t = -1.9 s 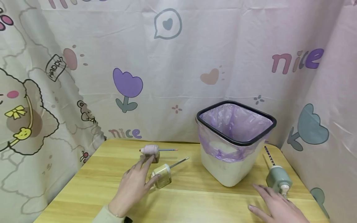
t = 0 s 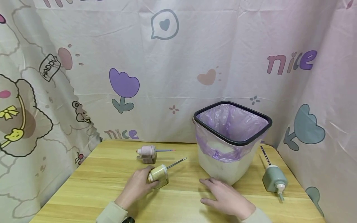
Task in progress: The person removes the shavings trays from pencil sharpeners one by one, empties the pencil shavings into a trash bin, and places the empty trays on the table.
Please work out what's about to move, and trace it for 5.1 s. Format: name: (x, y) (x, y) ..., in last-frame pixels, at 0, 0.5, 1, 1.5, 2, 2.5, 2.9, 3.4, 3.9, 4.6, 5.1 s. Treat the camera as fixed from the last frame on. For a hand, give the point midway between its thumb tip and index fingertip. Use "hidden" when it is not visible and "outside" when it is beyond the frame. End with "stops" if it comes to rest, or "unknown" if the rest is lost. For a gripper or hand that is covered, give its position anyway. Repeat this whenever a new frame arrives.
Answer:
yellow pencil sharpener with pencil: (159, 175) (159, 176) (164, 177) (169, 179) (177, 183) (182, 188) stops
clear yellowish shavings tray: (162, 181) (163, 183) (169, 183) (175, 187) (183, 191) (189, 198) (190, 199) stops
left hand: (153, 179) (155, 180) (159, 181) (166, 183) (174, 187) (180, 192) stops
right hand: (197, 193) (197, 194) (197, 194) (197, 194) (193, 192) (192, 196) stops

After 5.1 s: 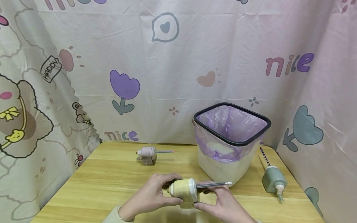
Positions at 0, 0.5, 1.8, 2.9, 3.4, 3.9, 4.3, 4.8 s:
yellow pencil sharpener with pencil: (184, 191) (184, 191) (184, 194) (183, 195) (183, 194) (183, 194) (182, 194) (175, 188)
clear yellowish shavings tray: (190, 202) (190, 203) (190, 207) (189, 207) (189, 207) (189, 206) (189, 206) (196, 193)
left hand: (182, 195) (182, 196) (182, 199) (181, 199) (180, 199) (180, 199) (180, 199) (173, 191)
right hand: (191, 198) (191, 199) (190, 201) (190, 202) (190, 201) (190, 201) (189, 201) (199, 195)

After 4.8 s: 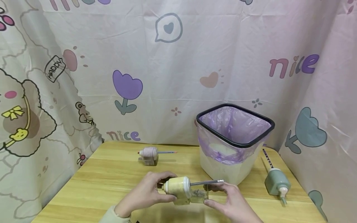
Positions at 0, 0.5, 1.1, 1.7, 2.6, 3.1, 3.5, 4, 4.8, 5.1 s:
yellow pencil sharpener with pencil: (177, 189) (168, 180) (162, 180) (162, 182) (164, 186) stops
clear yellowish shavings tray: (199, 194) (202, 189) (204, 187) (206, 186) (211, 184) (222, 174) (239, 161) (256, 136) (257, 119) (254, 115)
left hand: (175, 192) (164, 183) (157, 183) (157, 185) (159, 171) (173, 142) (183, 134) (194, 128) (196, 127) (196, 126)
right hand: (201, 197) (205, 191) (207, 188) (207, 187) (213, 184) (227, 176) (245, 164) (263, 139) (262, 118) (258, 115)

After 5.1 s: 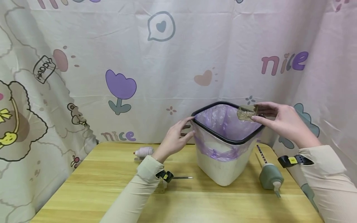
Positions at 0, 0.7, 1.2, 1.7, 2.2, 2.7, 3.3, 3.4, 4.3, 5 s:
right hand: (251, 112) (250, 111) (247, 109) (245, 109) (243, 110) stops

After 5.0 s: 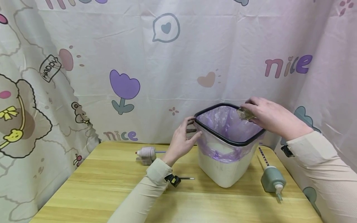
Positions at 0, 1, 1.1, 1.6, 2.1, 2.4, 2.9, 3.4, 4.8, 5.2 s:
clear yellowish shavings tray: (246, 113) (242, 112) (242, 112) (240, 112) (242, 114) (244, 115) (243, 113) (242, 113) (234, 132) (231, 138)
left hand: (195, 126) (195, 128) (195, 128) (195, 128) (195, 128) (195, 129) (194, 129) (192, 130) (182, 134) (179, 137)
right hand: (245, 114) (239, 111) (238, 111) (239, 115) (241, 115) (243, 113) (243, 114) (242, 113) (240, 135) (237, 141)

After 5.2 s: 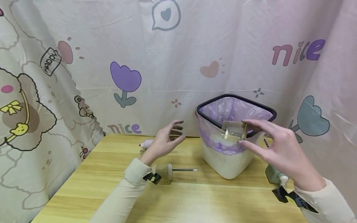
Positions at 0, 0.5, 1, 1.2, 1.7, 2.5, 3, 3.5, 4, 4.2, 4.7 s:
clear yellowish shavings tray: (234, 131) (228, 139) (221, 147) (217, 151) (211, 160) (208, 171) (207, 175) (206, 177) (204, 180) (202, 181) (200, 182)
left hand: (181, 130) (178, 134) (176, 136) (176, 136) (174, 138) (173, 137) (170, 137) (167, 139) (164, 139) (163, 139) (153, 137)
right hand: (240, 135) (235, 143) (227, 151) (223, 155) (214, 162) (209, 172) (209, 175) (208, 179) (205, 181) (204, 182) (201, 183)

